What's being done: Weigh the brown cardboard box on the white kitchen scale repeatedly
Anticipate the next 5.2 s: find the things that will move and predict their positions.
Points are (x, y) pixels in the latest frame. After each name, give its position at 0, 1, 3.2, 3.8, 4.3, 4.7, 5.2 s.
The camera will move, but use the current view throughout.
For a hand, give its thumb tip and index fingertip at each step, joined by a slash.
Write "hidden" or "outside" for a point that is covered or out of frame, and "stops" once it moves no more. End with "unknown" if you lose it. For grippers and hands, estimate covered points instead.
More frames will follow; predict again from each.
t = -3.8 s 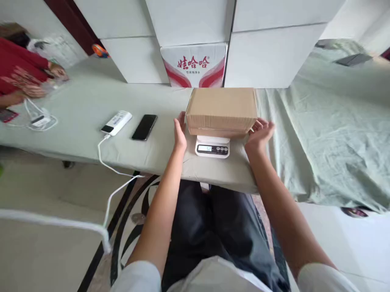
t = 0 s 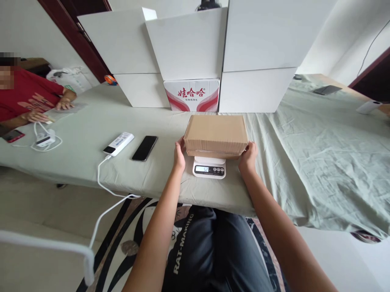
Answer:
brown cardboard box: (216, 135) (216, 135) (214, 122) stops
left hand: (173, 140)/(186, 136) (178, 141)/(189, 138) (190, 126)/(193, 126) (188, 125)/(192, 120) (182, 124)/(187, 119) stops

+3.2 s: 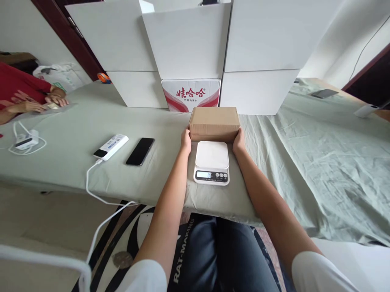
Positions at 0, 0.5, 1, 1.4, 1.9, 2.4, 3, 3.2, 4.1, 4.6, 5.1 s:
brown cardboard box: (214, 124) (215, 124) (214, 125) (214, 125) (214, 125) (214, 120) (219, 137) stops
left hand: (190, 128)/(193, 127) (188, 127)/(191, 121) (181, 126)/(186, 120) (178, 126)/(183, 120) (178, 126)/(184, 120) (181, 120)/(193, 119) (180, 148)/(193, 142) (180, 148)/(192, 141) (166, 147)/(173, 133) (165, 145)/(173, 133) (162, 145)/(169, 134)

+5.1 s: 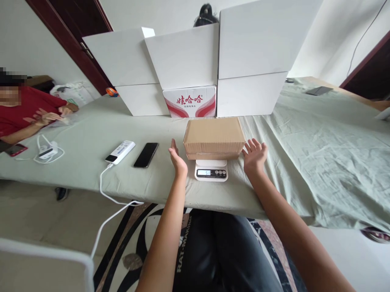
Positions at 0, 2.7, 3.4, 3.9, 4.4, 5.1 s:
left hand: (165, 148)/(172, 138) outside outside unknown

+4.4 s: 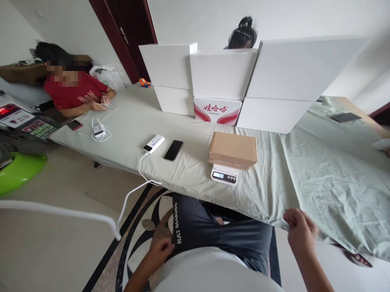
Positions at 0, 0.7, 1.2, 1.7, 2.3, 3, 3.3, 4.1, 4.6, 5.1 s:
brown cardboard box: (233, 151) (233, 151) (233, 151) (233, 151) (233, 150) (234, 136) (233, 137) (232, 138) (233, 137) (232, 149)
left hand: (184, 242)/(168, 250) (185, 240)/(186, 261) (187, 239)/(188, 250) (178, 219)/(178, 229) (206, 152)/(208, 145) (210, 136)/(214, 133) (214, 140)/(215, 137) unknown

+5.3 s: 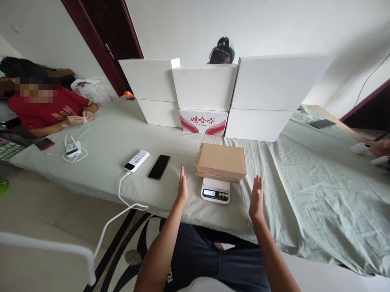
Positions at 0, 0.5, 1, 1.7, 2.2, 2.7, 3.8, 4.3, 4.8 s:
brown cardboard box: (221, 163) (221, 163) (221, 163) (221, 163) (221, 162) (220, 149) stops
right hand: (256, 190)/(259, 177) (254, 192)/(255, 179) (253, 193)/(254, 179) (254, 192)/(254, 180) (248, 188)/(246, 174) (238, 158)/(235, 152) (236, 159)/(232, 159) unknown

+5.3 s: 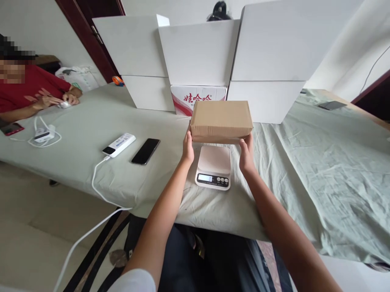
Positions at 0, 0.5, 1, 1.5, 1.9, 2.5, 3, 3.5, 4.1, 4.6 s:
brown cardboard box: (221, 122) (221, 139) stops
left hand: (185, 130)/(192, 121) (184, 148)/(190, 141) (180, 149)/(188, 140) (158, 140)/(168, 132) (158, 140)/(170, 132) (166, 139)/(177, 134) (169, 139)/(180, 135) (170, 139)/(180, 134) (173, 139)/(182, 136) (173, 139)/(182, 136)
right hand: (241, 139)/(242, 125) (244, 157)/(245, 145) unknown

